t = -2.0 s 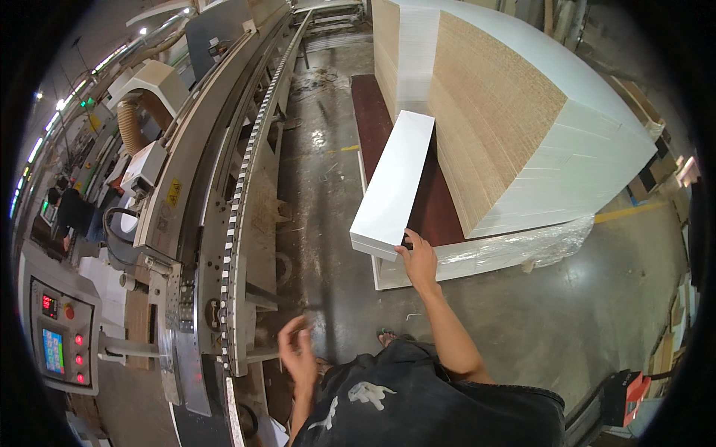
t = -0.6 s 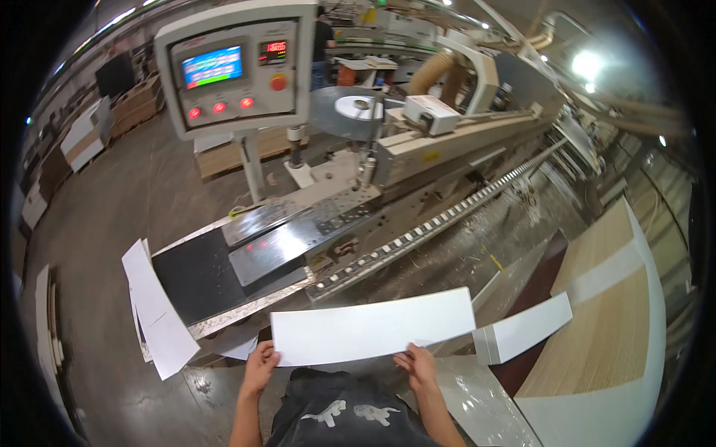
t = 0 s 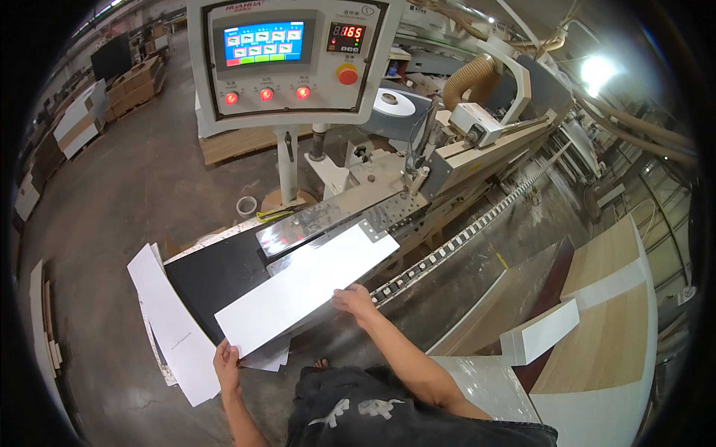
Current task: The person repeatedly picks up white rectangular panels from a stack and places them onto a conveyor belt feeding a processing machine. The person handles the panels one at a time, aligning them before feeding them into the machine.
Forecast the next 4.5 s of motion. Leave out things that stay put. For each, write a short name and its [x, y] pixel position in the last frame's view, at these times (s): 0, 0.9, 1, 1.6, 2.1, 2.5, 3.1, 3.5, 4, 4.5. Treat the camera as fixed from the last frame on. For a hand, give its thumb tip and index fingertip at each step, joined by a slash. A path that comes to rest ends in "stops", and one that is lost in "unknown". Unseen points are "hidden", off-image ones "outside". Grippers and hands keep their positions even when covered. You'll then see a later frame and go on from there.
white rectangular panel: [309, 284] [347, 248] [357, 242] [398, 230] [439, 213] hidden hidden hidden hidden hidden
white rectangular panel: [552, 329] [552, 329] [552, 329] [552, 329] [552, 329] [552, 329] [551, 329] [551, 331] [474, 340] [340, 317]
left hand: [234, 346]/[229, 338] [272, 324]/[253, 310] [282, 318]/[262, 303] [348, 277]/[331, 264] [360, 277]/[358, 266] [426, 307]/[429, 299] [508, 336]/[507, 323] [505, 343]/[502, 324] [403, 355]/[399, 341] [257, 371]/[249, 357]
right hand: [335, 289]/[342, 288] [351, 275]/[385, 256] [359, 269]/[392, 251] [404, 243]/[391, 252] [427, 237]/[404, 242] [475, 336]/[470, 334] [498, 356]/[510, 358] [499, 361]/[505, 360] [500, 361]/[486, 354] [386, 306]/[384, 304]

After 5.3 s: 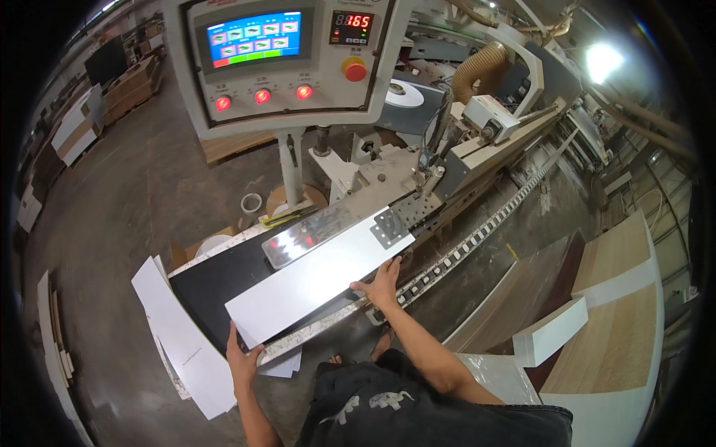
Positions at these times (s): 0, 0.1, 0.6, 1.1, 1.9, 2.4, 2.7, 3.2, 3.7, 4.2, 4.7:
white rectangular panel: [319, 276] [324, 275] [364, 252] [398, 242] [482, 197] [482, 197] hidden hidden hidden hidden hidden
white rectangular panel: [562, 330] [562, 330] [562, 330] [562, 330] [562, 330] [562, 330] [561, 328] [558, 334] [465, 349] [336, 318] [318, 279]
left hand: [262, 348]/[234, 323] [263, 349]/[236, 327] [297, 331]/[267, 310] [349, 293]/[321, 273] [396, 291]/[394, 275] [477, 332]/[479, 321] [516, 334]/[513, 319] [506, 348]/[503, 329] [349, 342]/[352, 343] [229, 359]/[229, 356] [264, 348]/[231, 321]
right hand: [351, 286]/[393, 260] [351, 288]/[394, 262] [382, 270]/[419, 244] [422, 236]/[448, 225] [456, 255]/[435, 257] [505, 359]/[501, 359] [518, 364]/[519, 366] [491, 377]/[498, 366] [494, 357]/[485, 354] [387, 302]/[389, 297] [356, 282]/[393, 258]

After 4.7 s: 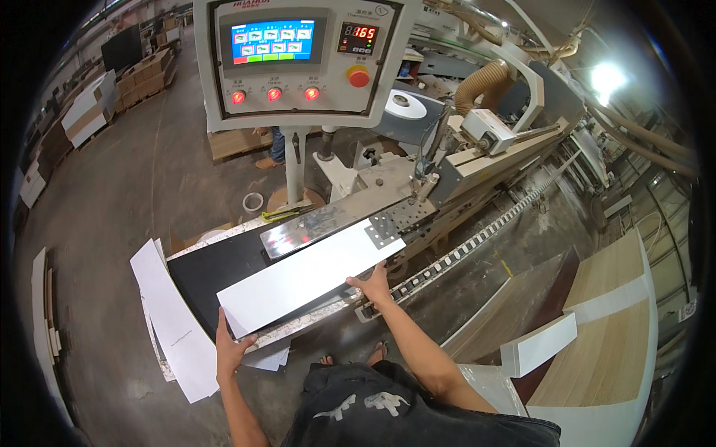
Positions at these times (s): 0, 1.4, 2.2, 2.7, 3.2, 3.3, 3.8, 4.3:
white rectangular panel: [310, 273] [408, 234] [487, 209] hidden hidden hidden hidden hidden
white rectangular panel: [548, 343] [548, 343] [548, 343] [548, 343] [547, 345] [546, 346] [507, 350] [375, 324]
left hand: [253, 337]/[222, 308] [354, 281]/[332, 263] [417, 307]/[417, 290] [497, 348]/[489, 331] [496, 348]/[495, 332] [495, 351]/[493, 336] [426, 347]/[421, 333] [253, 338]/[254, 330]
right hand: [347, 280]/[384, 260] [415, 247]/[410, 248] [421, 324]/[417, 336] [415, 388]/[410, 386] [434, 408]/[431, 405] [437, 408]/[434, 405] [491, 391]/[485, 387] [407, 332]/[405, 337]

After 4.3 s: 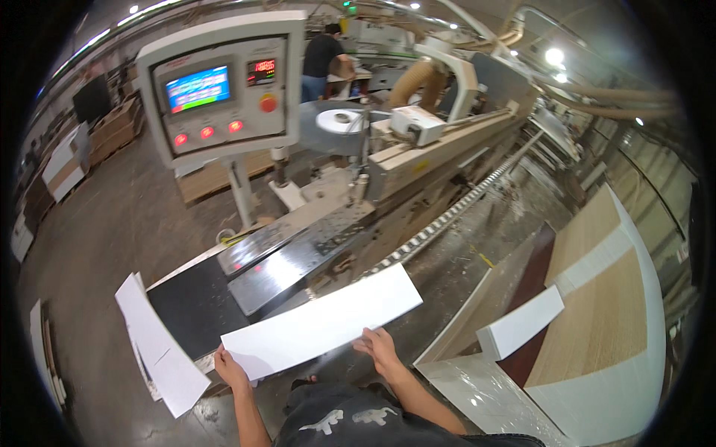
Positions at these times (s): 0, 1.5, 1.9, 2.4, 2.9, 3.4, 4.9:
white rectangular panel: [324, 322] [304, 246] [327, 239] [359, 228] [411, 205] hidden hidden
white rectangular panel: [530, 321] [530, 321] [530, 321] [530, 321] [530, 321] [522, 316] [481, 337]
left hand: [224, 353]/[225, 346] [243, 337]/[227, 314] [281, 304]/[267, 291] [313, 285]/[304, 270] [355, 312]/[359, 304] [422, 350]/[424, 344] [417, 355]/[411, 352]
right hand: [365, 329]/[365, 334] [320, 278]/[349, 255] [351, 252]/[377, 231] [361, 240]/[338, 246] [416, 295]/[416, 293] [486, 355]/[500, 353] [468, 382]/[463, 377]

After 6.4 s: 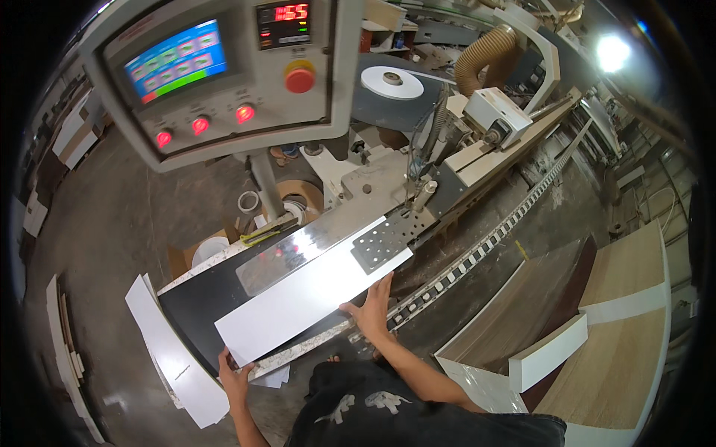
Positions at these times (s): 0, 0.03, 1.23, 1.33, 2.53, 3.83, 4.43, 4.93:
white rectangular panel: [310, 295] [313, 293] [430, 239] [439, 235] hidden hidden hidden hidden
white rectangular panel: [556, 351] [556, 351] [556, 351] [556, 351] [555, 352] [298, 344] [300, 301] [323, 281]
left hand: [254, 365]/[229, 344] [254, 366]/[230, 345] [354, 308]/[341, 289] [359, 315]/[350, 299] [510, 367]/[509, 346] [216, 381]/[217, 373] [250, 365]/[220, 337] [255, 363]/[234, 347]
right hand: [340, 305]/[383, 275] [341, 305]/[383, 274] [415, 263]/[380, 261] [425, 260]/[389, 254] [509, 384]/[510, 376] [352, 332]/[352, 332] [334, 306]/[380, 276] [344, 304]/[389, 273]

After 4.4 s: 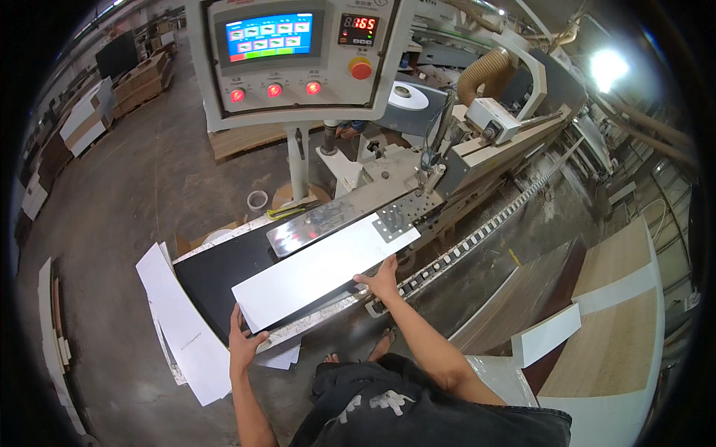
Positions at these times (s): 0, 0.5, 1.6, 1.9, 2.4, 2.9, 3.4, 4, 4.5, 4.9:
white rectangular panel: [323, 268] [351, 244] [434, 220] [451, 206] hidden hidden hidden hidden hidden hidden
white rectangular panel: [553, 333] [553, 333] [553, 333] [553, 333] [550, 334] [545, 333] [544, 327] [451, 350] [338, 320] [321, 301]
left hand: [267, 334]/[237, 305] [273, 332]/[252, 315] [363, 286]/[350, 270] [376, 292]/[372, 279] [376, 306]/[376, 293] [485, 356]/[489, 348] [501, 362]/[501, 360] [429, 363]/[426, 353] [283, 385]/[274, 375] [269, 353]/[260, 345]
right hand: [352, 278]/[393, 254] [363, 275]/[402, 251] [425, 236]/[390, 239] [453, 241]/[428, 244] [509, 357]/[517, 365] [506, 364]/[506, 366] [507, 363]/[516, 359] [469, 349]/[468, 341] [402, 297]/[392, 296] [378, 287]/[380, 276]

